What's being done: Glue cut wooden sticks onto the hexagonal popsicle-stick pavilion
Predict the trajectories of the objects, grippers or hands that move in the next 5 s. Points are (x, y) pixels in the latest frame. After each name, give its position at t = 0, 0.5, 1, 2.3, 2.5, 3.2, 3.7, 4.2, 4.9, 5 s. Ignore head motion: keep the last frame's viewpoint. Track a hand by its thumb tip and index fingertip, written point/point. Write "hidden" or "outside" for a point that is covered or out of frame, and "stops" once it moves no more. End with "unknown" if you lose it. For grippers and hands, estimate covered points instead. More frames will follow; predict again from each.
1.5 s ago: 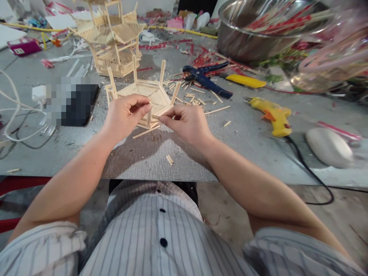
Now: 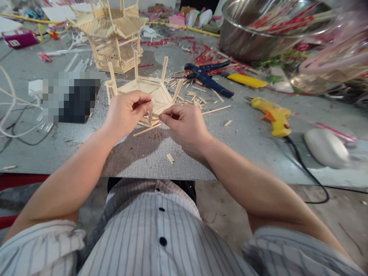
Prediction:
left hand: (150, 105)/(153, 105) (151, 105)/(152, 105) (152, 105)/(152, 107) (152, 105)/(152, 109) (152, 105)/(152, 108) (150, 105)/(149, 111) (152, 104)/(150, 110) (98, 53)/(107, 81) (136, 85)/(134, 86) (149, 96)/(145, 95)

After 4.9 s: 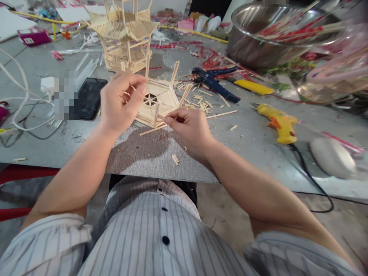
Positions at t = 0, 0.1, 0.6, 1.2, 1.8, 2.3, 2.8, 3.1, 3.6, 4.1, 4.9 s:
left hand: (150, 85)/(145, 85) (160, 96)/(155, 95) (159, 104)/(160, 104) (160, 103)/(159, 104) (160, 105)/(160, 105) (161, 104)/(159, 104) (146, 84)/(143, 93) (97, 60)/(103, 64) (88, 57)/(88, 61) (106, 69)/(107, 66) (159, 106)/(159, 102)

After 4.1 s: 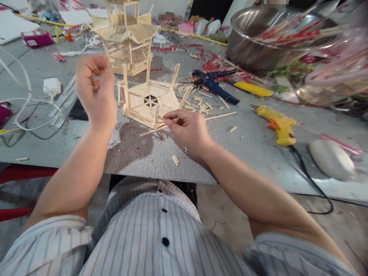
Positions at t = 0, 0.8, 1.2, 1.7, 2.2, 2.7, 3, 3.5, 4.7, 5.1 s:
left hand: (109, 71)/(110, 68) (159, 107)/(160, 104) (159, 107)/(160, 103) (158, 107)/(160, 103) (158, 106)/(159, 103) (158, 107)/(159, 103) (158, 107)/(159, 103) (158, 107)/(159, 103) (150, 102)/(153, 101) (143, 101)/(145, 102)
right hand: (167, 121)/(161, 122) (166, 120)/(159, 122) (167, 120)/(159, 122) (166, 121)/(159, 122) (166, 121)/(158, 122) (166, 121)/(159, 122) (166, 121)/(158, 122) (166, 121)/(158, 122) (192, 106)/(186, 105) (201, 114)/(195, 114)

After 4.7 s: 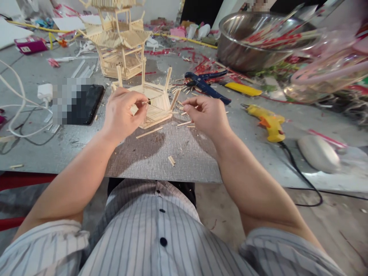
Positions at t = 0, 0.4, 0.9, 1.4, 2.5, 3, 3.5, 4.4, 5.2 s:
yellow hot glue gun: (269, 120) (269, 120) (269, 120) (269, 120) (269, 115) (258, 95) (230, 109) (232, 115) (232, 115)
short cut wooden stick pieces: (171, 160) (171, 160) (171, 160) (173, 157) (187, 136) (187, 135) (178, 126) stops
left hand: (145, 106)/(147, 104) (137, 105)/(140, 105) (139, 99)/(139, 103) (156, 117)/(158, 114) (184, 140)/(177, 147) (185, 138)/(179, 145) (179, 129)/(174, 138) stops
right hand: (185, 108)/(180, 107) (194, 115)/(189, 115) (205, 123)/(201, 126) (176, 161)/(174, 161) (263, 114)/(272, 119) (252, 114)/(256, 111) (217, 124)/(214, 118) (226, 124)/(219, 126) (221, 125)/(220, 127)

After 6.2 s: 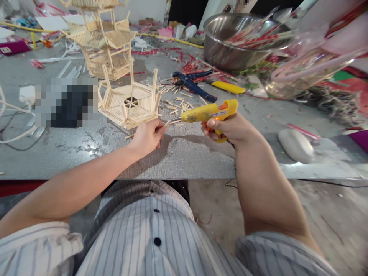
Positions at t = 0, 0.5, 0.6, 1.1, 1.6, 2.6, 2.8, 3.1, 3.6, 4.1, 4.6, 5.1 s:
yellow hot glue gun: (213, 113) (213, 114) (212, 113) (210, 115) (210, 115) (209, 116) (208, 116) (211, 115) (211, 115) (209, 115) (269, 103) (253, 118)
right hand: (202, 124)/(205, 126) (202, 125)/(207, 127) (202, 124)/(207, 127) (195, 126)/(205, 128) (195, 127)/(205, 126) (195, 128)/(203, 127) (194, 129)/(204, 127) (196, 127)/(203, 123) (196, 127)/(204, 124) (194, 126)/(203, 126) (269, 96)/(268, 106) (250, 109)/(264, 114)

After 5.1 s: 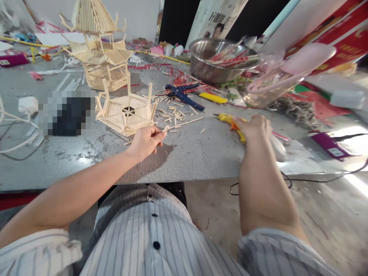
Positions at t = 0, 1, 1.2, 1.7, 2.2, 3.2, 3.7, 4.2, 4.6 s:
short cut wooden stick pieces: (166, 129) (162, 126) (162, 126) (164, 124) (160, 121) (159, 122) stops
left hand: (165, 134)/(162, 141) (167, 128)/(162, 135) (164, 129)/(161, 135) (166, 139)/(163, 146) (167, 148)/(162, 141) stops
right hand: (234, 118)/(245, 121) (159, 130)/(160, 132) (157, 129)/(161, 130) (161, 121)/(165, 121) (159, 124)/(162, 123) (164, 123)/(164, 126) (162, 124)/(164, 125) (161, 126)/(164, 127) (158, 126)/(164, 127)

